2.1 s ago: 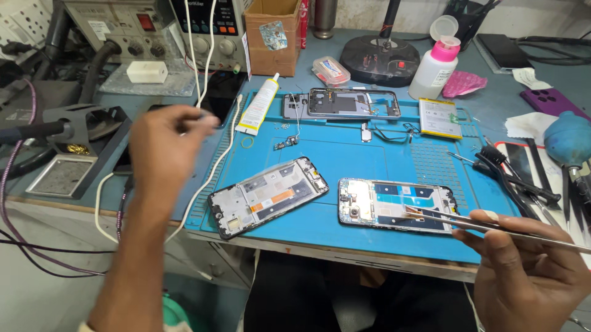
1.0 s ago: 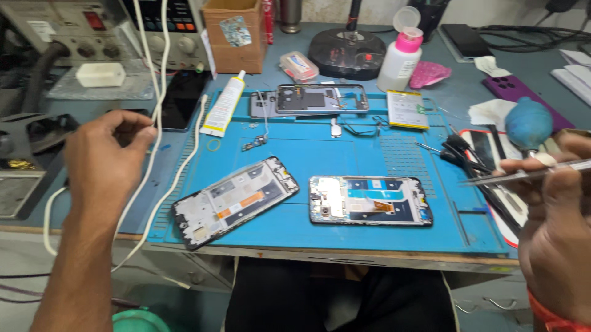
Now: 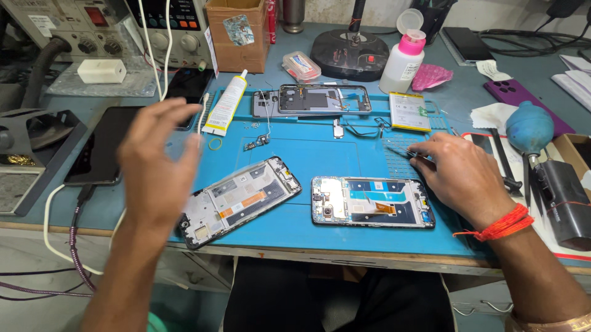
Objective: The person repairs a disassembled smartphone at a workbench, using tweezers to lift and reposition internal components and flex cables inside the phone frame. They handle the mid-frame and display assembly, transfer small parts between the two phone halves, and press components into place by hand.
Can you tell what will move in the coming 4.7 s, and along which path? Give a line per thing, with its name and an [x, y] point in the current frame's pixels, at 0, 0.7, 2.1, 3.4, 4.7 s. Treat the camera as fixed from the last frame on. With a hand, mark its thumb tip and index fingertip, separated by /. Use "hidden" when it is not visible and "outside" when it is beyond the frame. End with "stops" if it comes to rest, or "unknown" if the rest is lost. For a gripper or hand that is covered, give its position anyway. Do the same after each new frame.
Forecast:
phone frame with motherboard and blue film: [372, 202] [368, 201] [359, 201] [361, 200] [375, 200]
left hand: [196, 137]/[194, 106] [350, 231]/[335, 198] [350, 230]/[340, 198] [345, 227]/[340, 196] [352, 206]/[350, 195]
right hand: [416, 163]/[413, 152] [374, 211]/[368, 192] [369, 222]/[350, 209] [374, 222]/[350, 207] [420, 219]/[386, 208]

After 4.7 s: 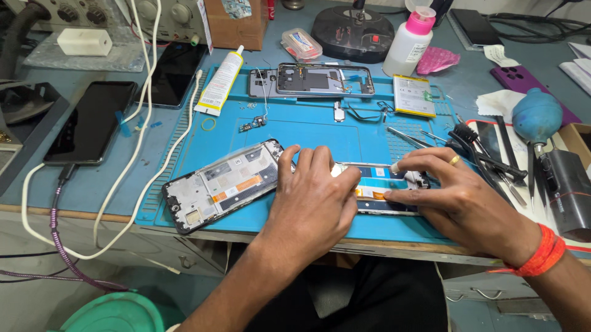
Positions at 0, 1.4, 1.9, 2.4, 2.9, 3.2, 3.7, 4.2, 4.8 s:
phone frame with motherboard and blue film: [374, 188] [366, 185] [369, 188] [373, 185] [374, 185] [374, 189] [374, 186] [355, 168] [345, 164]
left hand: [351, 194]/[349, 183] [332, 202]/[342, 193] [323, 209]/[334, 196] [328, 221]/[332, 195] [326, 235]/[329, 213] [324, 241]/[328, 224] [330, 242]/[335, 225] [326, 237]/[324, 222] [346, 263]/[334, 251]
right hand: [419, 208]/[386, 196] [375, 211]/[350, 197] [383, 210]/[355, 187] [390, 232]/[379, 177] [395, 250]/[388, 195] [395, 255]/[392, 201] [412, 261]/[411, 201] [371, 263]/[383, 198] [421, 175]/[428, 157]

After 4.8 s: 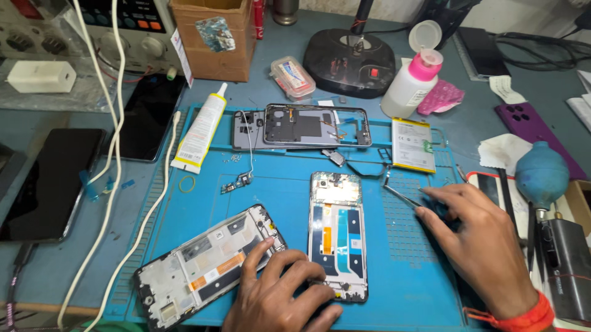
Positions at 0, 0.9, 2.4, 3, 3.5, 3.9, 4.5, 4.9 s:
metal tweezers: [413, 204] [441, 199] [417, 203] [417, 205] [413, 219] [421, 212] [413, 237] [413, 237]
small charging board with white antenna wire: [236, 183] [236, 183] [271, 203] [346, 284] [346, 279] [348, 279] [347, 279] [342, 278]
left hand: [336, 313]/[324, 297] [288, 260]/[290, 240] [252, 228]/[247, 211] [333, 300]/[331, 284] [329, 293]/[327, 277] [331, 293]/[332, 279] stops
right hand: [416, 217]/[424, 196] [421, 226]/[426, 200] [408, 227]/[410, 207] [407, 228]/[409, 208] [406, 230]/[409, 209] [432, 220]/[430, 207] [389, 273]/[386, 247] [360, 285]/[359, 263]

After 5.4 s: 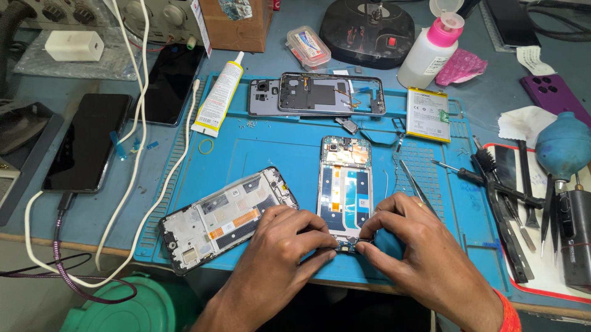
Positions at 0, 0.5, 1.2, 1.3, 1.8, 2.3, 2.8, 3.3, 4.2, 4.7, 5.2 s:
left hand: [333, 257]/[329, 246] [332, 257]/[329, 249] [331, 259]/[331, 252] [330, 260]/[332, 252] [328, 259]/[333, 249] [327, 263]/[333, 249] [326, 262]/[330, 248] [326, 263]/[330, 250] [338, 256]/[336, 240] stops
right hand: [363, 251]/[367, 233] [368, 244]/[368, 238] [367, 252]/[367, 236] [367, 254]/[367, 236] [372, 259]/[367, 244] [374, 272]/[359, 242] [381, 281]/[374, 253] [378, 281]/[368, 254] [366, 265]/[368, 234] [364, 263]/[365, 236] [362, 262]/[359, 233]

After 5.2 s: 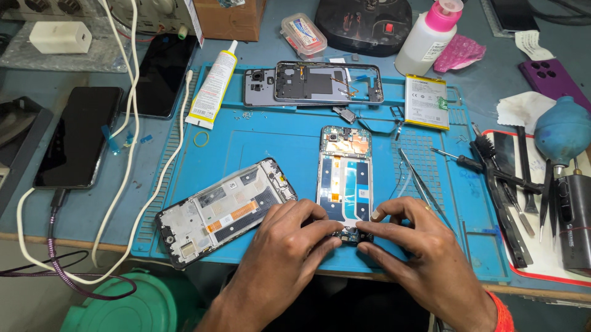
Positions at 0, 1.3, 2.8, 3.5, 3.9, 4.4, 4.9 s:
left hand: [336, 244]/[337, 228] [344, 246]/[343, 231] [320, 268]/[338, 237] [322, 266]/[339, 240] [331, 263]/[340, 237] [343, 251]/[342, 234] [343, 252]/[343, 235]
right hand: [362, 252]/[359, 224] [378, 251]/[368, 221] [377, 251]/[368, 237] [390, 276]/[373, 241] [390, 268]/[380, 237] [366, 252]/[367, 227] [368, 251]/[367, 227]

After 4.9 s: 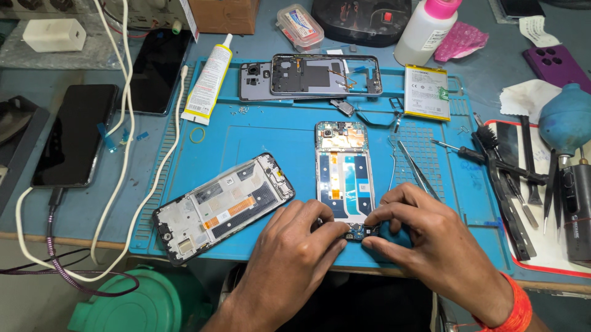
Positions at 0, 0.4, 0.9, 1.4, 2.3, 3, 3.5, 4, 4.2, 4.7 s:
left hand: [343, 247]/[343, 229] [342, 245]/[341, 230] [346, 245]/[345, 230] [346, 246]/[345, 233] [352, 248]/[350, 238] [349, 246]/[347, 238] [348, 246]/[346, 238] [348, 244]/[345, 238] [346, 246]/[345, 240] [328, 268]/[344, 241]
right hand: [369, 246]/[368, 222] [369, 248]/[367, 222] [385, 242]/[381, 197] [384, 243]/[391, 191] [383, 242]/[395, 198] [382, 242]/[398, 192] [381, 243]/[393, 193] [375, 248]/[379, 218] [376, 247]/[377, 224] [380, 248]/[380, 229]

